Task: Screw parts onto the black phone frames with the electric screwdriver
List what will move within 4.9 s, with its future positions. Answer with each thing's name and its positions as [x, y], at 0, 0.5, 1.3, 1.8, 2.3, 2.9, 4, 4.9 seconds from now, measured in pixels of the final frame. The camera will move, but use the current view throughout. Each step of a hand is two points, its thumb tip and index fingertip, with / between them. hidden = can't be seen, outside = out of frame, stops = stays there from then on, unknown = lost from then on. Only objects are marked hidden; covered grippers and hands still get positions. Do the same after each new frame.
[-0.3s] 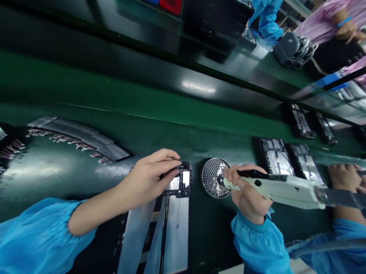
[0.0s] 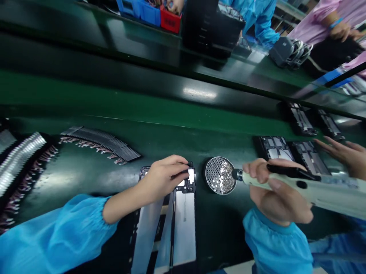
white electric screwdriver: [306, 188] [337, 163] [305, 163] [293, 169] [289, 165] [228, 163] [223, 165] [258, 179]
left hand: [188, 171]/[191, 171] [195, 187]/[195, 178] [186, 189]/[189, 169] [185, 194]/[193, 172] [190, 195]/[194, 175] [193, 192]/[192, 173] [194, 193]/[192, 172] [189, 188]/[192, 172]
right hand: [270, 180]/[273, 163] [287, 152]/[289, 139] [258, 157]/[265, 141] [247, 161]/[252, 145] [244, 160]/[249, 145] [199, 162]/[198, 151] [197, 164]/[198, 159] [230, 173]/[233, 162]

